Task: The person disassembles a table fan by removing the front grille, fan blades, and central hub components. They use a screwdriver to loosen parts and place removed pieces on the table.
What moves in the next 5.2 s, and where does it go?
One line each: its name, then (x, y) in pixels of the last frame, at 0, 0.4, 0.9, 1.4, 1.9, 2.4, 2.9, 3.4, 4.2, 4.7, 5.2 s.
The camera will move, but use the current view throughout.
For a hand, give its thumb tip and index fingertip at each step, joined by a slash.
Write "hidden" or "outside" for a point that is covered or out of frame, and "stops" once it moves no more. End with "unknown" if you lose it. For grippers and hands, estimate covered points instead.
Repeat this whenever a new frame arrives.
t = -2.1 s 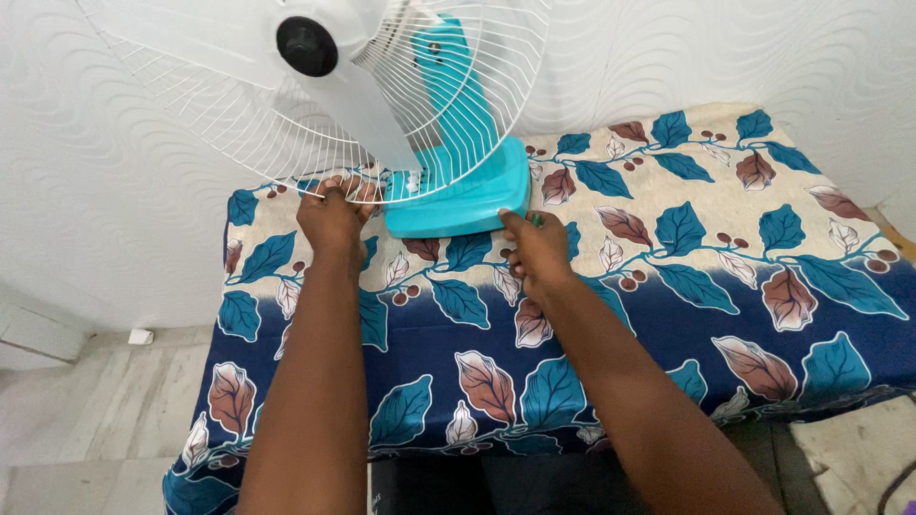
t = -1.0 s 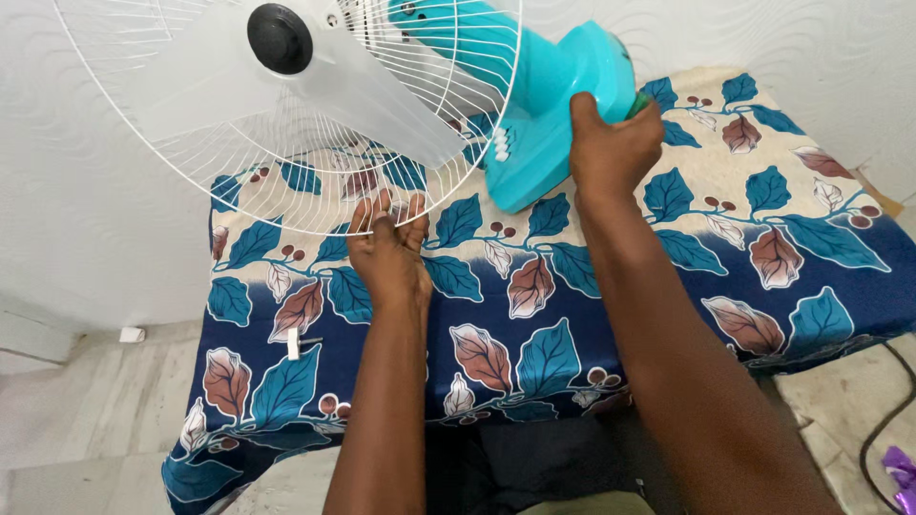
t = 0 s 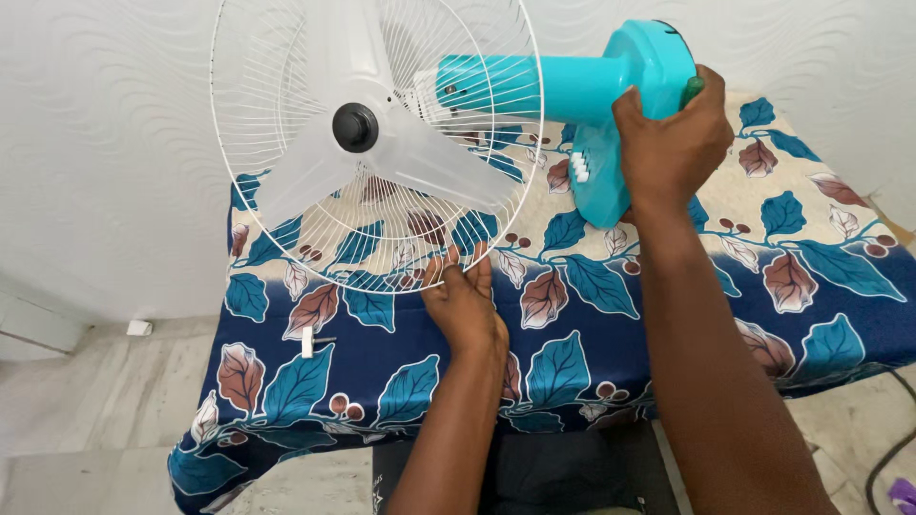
turquoise table fan with white wire guard: (444, 114) (435, 115) (432, 109) (442, 111) (450, 110) (448, 114) (455, 114) (461, 118) (480, 134) (475, 138) (472, 139)
translucent three-blade propeller: (359, 129) (351, 129) (355, 129) (363, 132) (368, 129) (373, 135) (383, 130) (403, 137) (432, 140) (426, 145) (420, 147)
black round hub cap: (355, 127) (347, 127) (351, 129) (362, 132) (369, 129) (371, 136) (382, 129) (402, 136) (432, 141) (426, 146) (422, 149)
green-handled screwdriver: (693, 90) (651, 94) (634, 134) (654, 139) (649, 157) (667, 95) (677, 152) (678, 143) (683, 165) (690, 170) (474, 178)
left hand: (449, 264)/(438, 256) (444, 258)/(431, 252) (468, 247)/(456, 248) (479, 246)/(503, 265) (467, 251)/(501, 257) (475, 258)/(501, 258) (485, 252)/(519, 262) (538, 256)/(554, 280) (307, 235)/(302, 229) (290, 241)/(284, 236) (293, 249)/(283, 245)
right hand: (632, 96)/(688, 69) (597, 99)/(659, 65) (580, 136)/(626, 121) (598, 127)/(623, 121) (599, 140)/(627, 134) (607, 100)/(651, 93) (622, 138)/(667, 109) (623, 137)/(667, 122) (647, 128)/(666, 141) (653, 151)/(700, 139) (448, 185)/(463, 149)

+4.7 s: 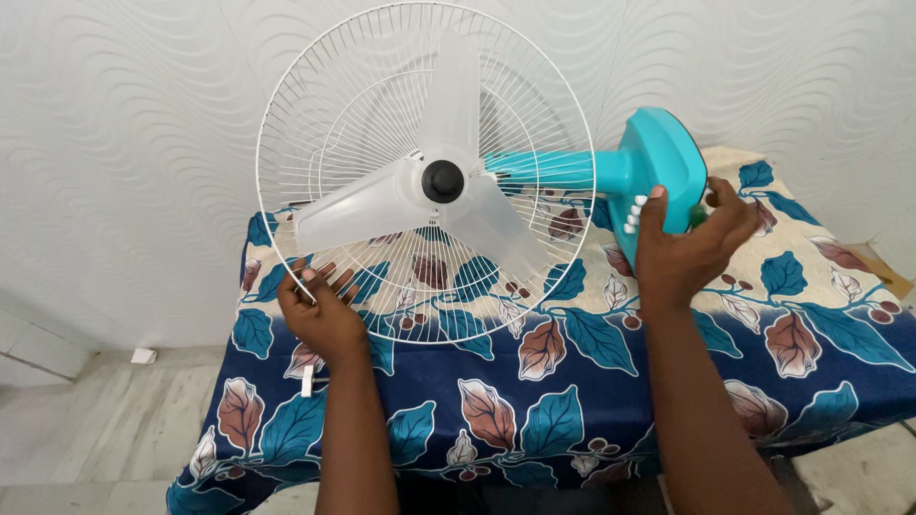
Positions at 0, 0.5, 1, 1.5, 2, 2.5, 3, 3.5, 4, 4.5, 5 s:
green-handled screwdriver: (697, 217) (488, 216) (484, 221) (479, 230) (479, 242) (482, 243) (482, 243) (484, 244) (480, 244) (484, 244) (485, 238)
left hand: (308, 267)/(303, 262) (311, 276)/(301, 271) (320, 273)/(276, 275) (455, 193)/(435, 164) (455, 190)/(433, 183) (457, 172)/(427, 199) (459, 170)/(429, 202) (458, 175)/(427, 200) (462, 175)/(427, 208) (464, 180)/(428, 202) (452, 188)/(424, 176)
right hand: (661, 198)/(707, 189) (463, 221)/(479, 189) (455, 210)/(489, 176) (465, 213)/(475, 184) (466, 218)/(473, 188) (469, 218)/(475, 190) (469, 218)/(476, 191) (468, 218)/(475, 194) (469, 223)/(477, 191) (463, 229)/(474, 189) (465, 219)/(475, 183)

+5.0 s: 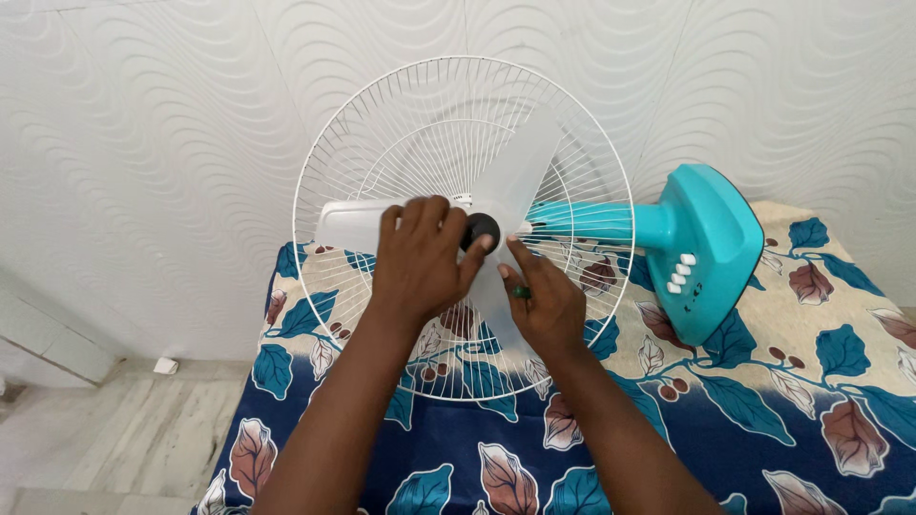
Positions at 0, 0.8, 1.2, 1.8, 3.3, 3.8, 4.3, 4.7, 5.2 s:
green-handled screwdriver: (520, 292) (479, 240) (479, 237) (479, 240) (477, 240) (479, 242) (477, 237) (479, 241) (487, 258)
left hand: (488, 240)/(459, 224) (433, 245)/(422, 236) (525, 322)/(509, 314) (442, 282)/(426, 265) (462, 289)/(449, 313) (429, 272)/(401, 251) (435, 274)/(417, 265) (461, 293)/(438, 262) (449, 295)/(430, 259)
right hand: (499, 270)/(512, 234) (453, 225)/(492, 237) (462, 220)/(494, 248) (457, 224)/(493, 245) (455, 224)/(493, 247) (457, 224)/(493, 246) (457, 220)/(494, 244) (455, 224)/(494, 248) (457, 253)/(481, 219)

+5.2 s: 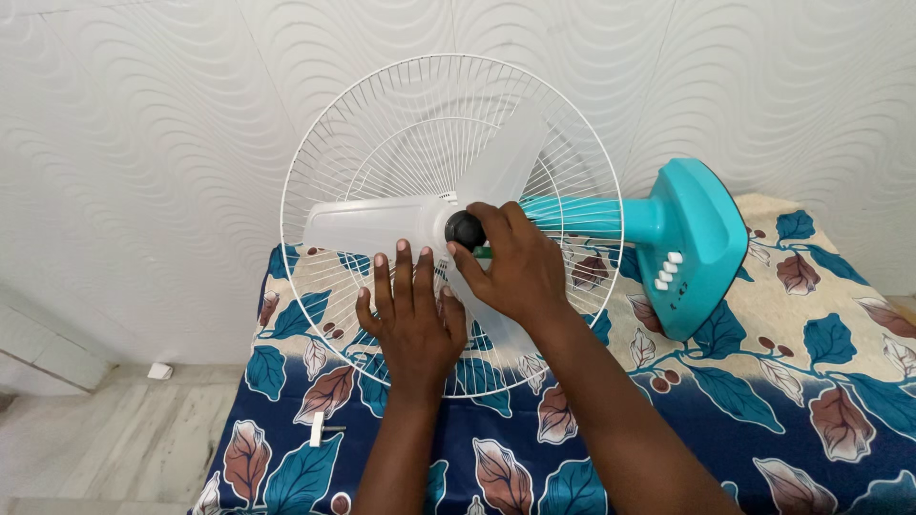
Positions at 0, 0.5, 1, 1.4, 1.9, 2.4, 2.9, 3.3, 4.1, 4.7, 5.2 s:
black round hub cap: (464, 230) (460, 231) (460, 231) (460, 229) (460, 230) (459, 229) (458, 227) (460, 229) (459, 229) (473, 267) (491, 286)
green-handled screwdriver: (481, 253) (498, 266) (497, 267) (497, 267) (494, 269) (487, 263) (485, 261) (483, 260) (489, 253) (511, 301) (538, 301)
left hand: (444, 291)/(424, 255) (445, 292)/(428, 260) (445, 294)/(428, 260) (445, 293)/(428, 260) (447, 294)/(429, 261) (446, 293)/(429, 261) (446, 294)/(430, 262) (447, 294)/(432, 262) (448, 294)/(432, 262) (464, 291)/(453, 266) (506, 301)/(485, 274)
right hand: (451, 249)/(475, 215) (457, 263)/(485, 228) (456, 261)/(491, 223) (453, 260)/(488, 223) (451, 260)/(487, 233) (452, 249)/(474, 216) (450, 248)/(468, 214) (461, 246)/(467, 215) (448, 245)/(475, 216) (474, 279)/(487, 253) (518, 275)/(501, 271)

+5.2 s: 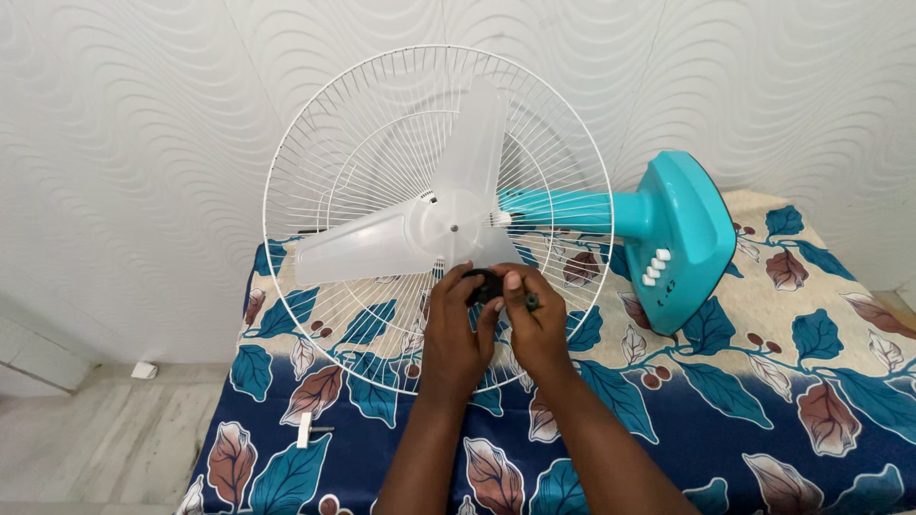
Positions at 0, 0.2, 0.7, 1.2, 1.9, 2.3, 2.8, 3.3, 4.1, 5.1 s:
black round hub cap: (482, 286) (490, 282) (498, 283) (505, 289) (618, 294) (704, 321) (787, 323) (816, 335) (832, 343) (812, 342)
green-handled screwdriver: (530, 302) (527, 305) (535, 304) (544, 308) (672, 329) (766, 353) (837, 350) (861, 361) (801, 346) (550, 315)
left hand: (497, 301)/(477, 275) (496, 304)/(482, 275) (507, 311)/(491, 275) (517, 312)/(490, 269) (625, 315)/(608, 271) (714, 344)/(697, 298) (702, 334)/(691, 323) (696, 356)/(697, 346) (675, 374)/(659, 354) (379, 395)/(370, 399)
right hand: (509, 276)/(492, 271) (501, 283)/(492, 270) (509, 281)/(509, 268) (518, 283)/(514, 265) (644, 298)/(643, 284) (739, 322)/(736, 310) (793, 338)/(825, 334) (817, 341)/(832, 342) (775, 316)/(793, 323) (517, 308)/(524, 304)

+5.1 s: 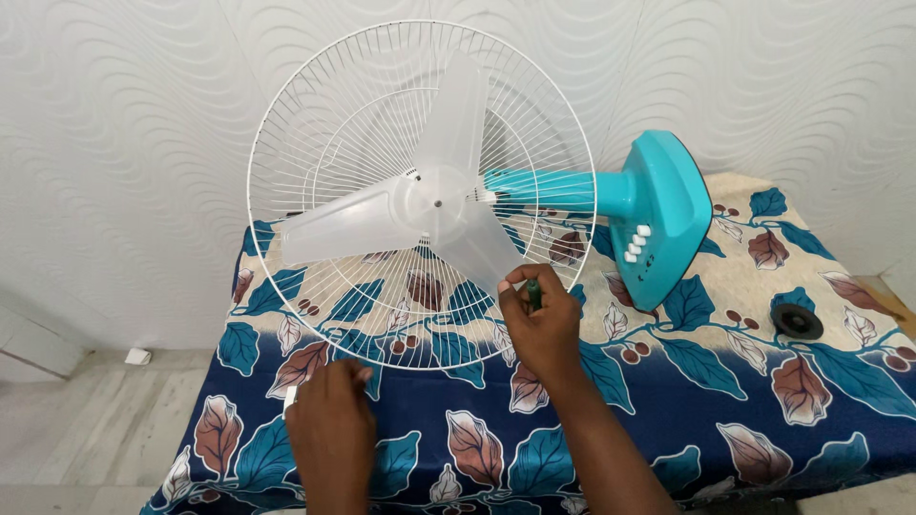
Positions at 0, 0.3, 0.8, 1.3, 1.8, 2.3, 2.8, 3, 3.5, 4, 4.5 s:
green-handled screwdriver: (534, 293) (520, 293) (514, 268) (507, 235) (496, 248) (492, 248) (489, 259) (487, 266) (487, 273) stops
left hand: (366, 371)/(357, 376) (316, 384)/(305, 371) (302, 370)/(294, 365) (361, 306)/(353, 308) (408, 226)/(414, 226) (406, 230)/(412, 227) (397, 228)/(409, 225) (400, 227)/(408, 215) (443, 207)/(433, 203) stops
right hand: (502, 286)/(509, 282) (490, 289)/(497, 284) (489, 255)/(491, 265) (487, 233)/(502, 219) (484, 247)/(495, 237) (480, 242)/(493, 228) (475, 249)/(490, 240) (470, 256)/(487, 249) (471, 260)/(486, 254) stops

